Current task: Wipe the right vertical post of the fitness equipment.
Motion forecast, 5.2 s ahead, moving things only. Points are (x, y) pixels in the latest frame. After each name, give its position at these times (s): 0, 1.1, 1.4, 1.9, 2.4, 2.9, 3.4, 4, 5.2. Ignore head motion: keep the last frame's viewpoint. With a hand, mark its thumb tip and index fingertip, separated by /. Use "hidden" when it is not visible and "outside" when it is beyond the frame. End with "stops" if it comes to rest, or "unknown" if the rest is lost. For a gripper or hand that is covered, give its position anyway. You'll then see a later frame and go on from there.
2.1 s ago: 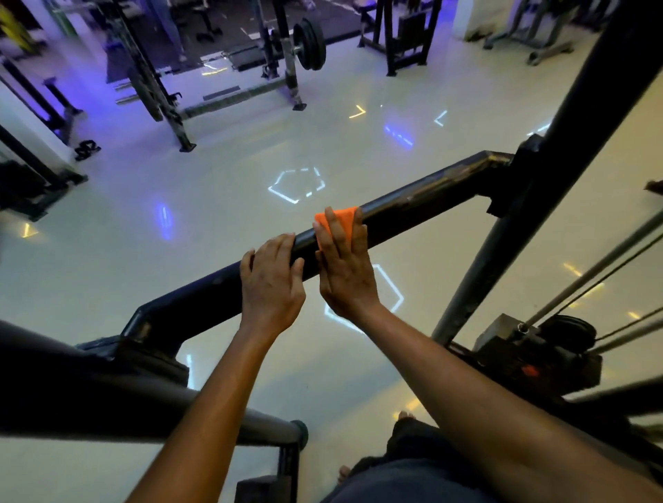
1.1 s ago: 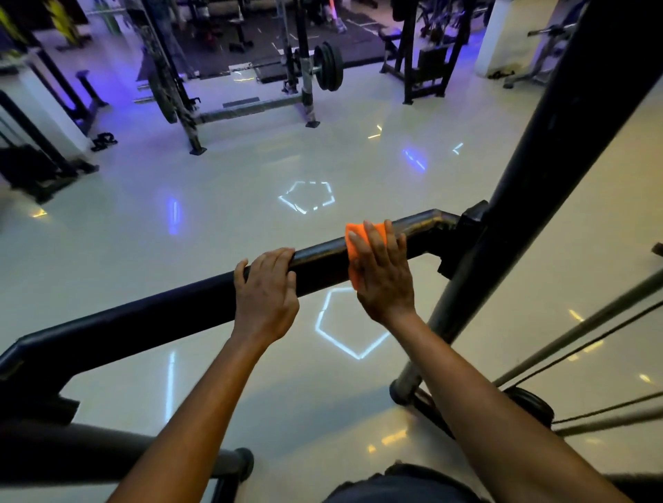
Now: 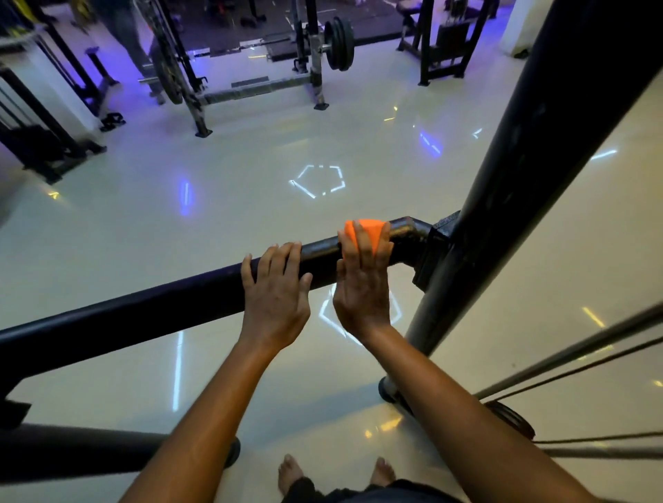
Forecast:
orange cleaning cloth: (366, 234) (389, 225) (399, 222) (401, 224) (404, 227) (398, 224) (393, 225) (389, 235) (473, 141)
left hand: (303, 276)/(295, 246) (326, 263)/(324, 235) (341, 256)/(340, 233) (341, 257)/(342, 235) (342, 257)/(341, 235) (342, 253)/(343, 235) (341, 253)/(343, 236) (340, 254)/(344, 234) (417, 174)/(437, 130)
right hand: (349, 259)/(349, 227) (374, 253)/(378, 218) (387, 241)/(391, 210) (386, 241)/(398, 210) (383, 243)/(402, 215) (382, 243)/(389, 214) (384, 250)/(384, 217) (383, 259)/(386, 222) (475, 168)/(488, 101)

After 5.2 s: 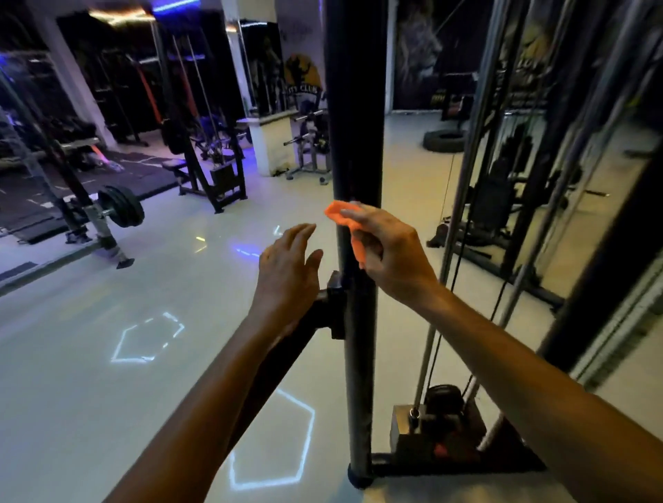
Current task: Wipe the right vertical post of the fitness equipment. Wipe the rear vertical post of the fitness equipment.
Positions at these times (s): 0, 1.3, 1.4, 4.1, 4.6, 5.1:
orange cleaning cloth: (347, 222) outside outside hidden hidden outside
left hand: (316, 253)/(311, 227) outside outside unknown
right hand: (355, 232)/(343, 204) outside outside unknown

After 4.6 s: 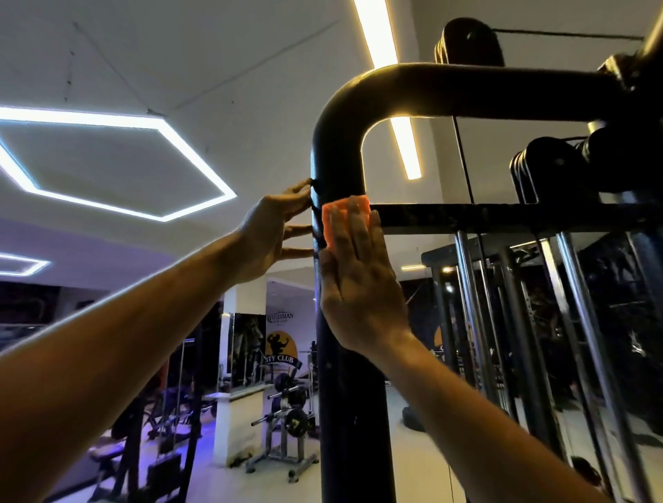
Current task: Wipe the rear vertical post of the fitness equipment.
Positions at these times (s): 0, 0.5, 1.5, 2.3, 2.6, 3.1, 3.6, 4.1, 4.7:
orange cleaning cloth: hidden (346, 257) (338, 282) (350, 342) (347, 378) (350, 433) (356, 471) (356, 466) (355, 444)
left hand: (312, 192)/(318, 190) (324, 210)/(319, 190) (325, 257)/(317, 224) (321, 273)/(316, 245) (326, 292)/(316, 259) (325, 322)/(319, 285) (325, 360)/(319, 323) (326, 398)/(321, 356) (325, 430)/(323, 387)

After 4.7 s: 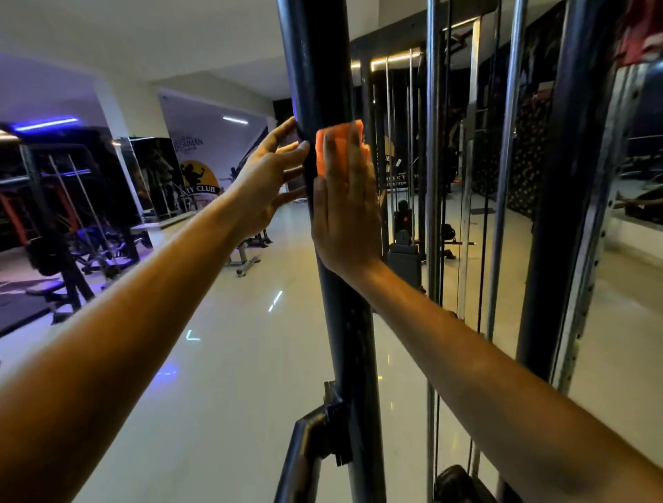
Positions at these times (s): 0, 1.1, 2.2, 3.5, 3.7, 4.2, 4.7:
orange cleaning cloth: (339, 148) (358, 317) (360, 337) (371, 376) (373, 413) (383, 460) (383, 466)
left hand: (308, 149)/(296, 125) (322, 260)/(316, 241) (332, 319)/(325, 309) (343, 367)/(342, 354) (341, 375)/(336, 357) (356, 420)/(361, 402) (362, 436)/(347, 410)
right hand: (327, 176)/(340, 136) (340, 342)/(355, 304) (343, 364)/(351, 328) (356, 401)/(372, 368) (367, 439)/(370, 410) (373, 479)/(377, 450) (374, 482)/(378, 457)

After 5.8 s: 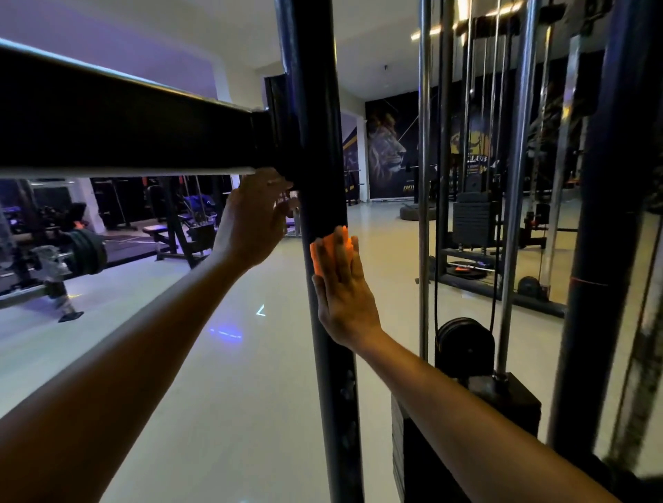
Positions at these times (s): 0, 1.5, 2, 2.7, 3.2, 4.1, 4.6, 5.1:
orange cleaning cloth: (333, 250) (333, 315) (341, 361) (339, 367) (341, 383) (344, 402) (344, 423) (343, 441)
left hand: (289, 199)/(285, 182) (309, 302)/(315, 294) (311, 327)/(318, 320) (313, 360)/(317, 347) (317, 370)/(321, 356) (321, 398)/(331, 391) (322, 400)/(331, 392) (320, 417)/(331, 408)
right hand: (320, 275)/(325, 238) (318, 334)/(338, 306) (328, 383)/(349, 356) (322, 384)/(344, 358) (328, 401)/(350, 374) (328, 422)/(352, 395) (328, 441)/(351, 416) (329, 465)/(344, 437)

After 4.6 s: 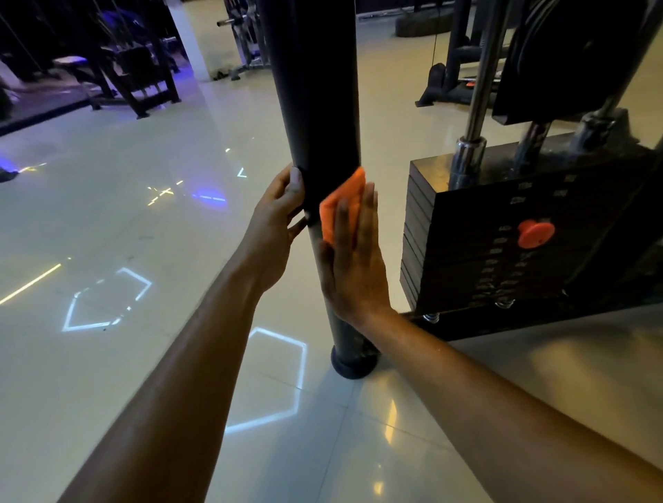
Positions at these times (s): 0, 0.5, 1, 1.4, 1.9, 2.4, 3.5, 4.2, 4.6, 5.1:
orange cleaning cloth: (342, 207) (341, 236) (347, 276) (352, 288) (354, 299) (350, 303) (358, 311) (361, 337) (369, 333) (372, 330)
left hand: (302, 174)/(318, 171) (304, 208)/(319, 199) (309, 237)/(322, 223) (315, 241)/(327, 232) (322, 275)/(329, 258) (323, 284)/(331, 271) (332, 309)/(342, 298) (337, 325)/(341, 312) (338, 327)/(340, 312) (342, 333)/(340, 318)
right hand: (318, 239)/(354, 192) (323, 270)/(343, 227) (334, 299)/(351, 264) (339, 310)/(358, 274) (338, 319)/(359, 287) (335, 321)/(360, 295) (340, 326)/(368, 305) (357, 356)/(366, 328) (368, 351)/(372, 326) (370, 351)/(378, 321)

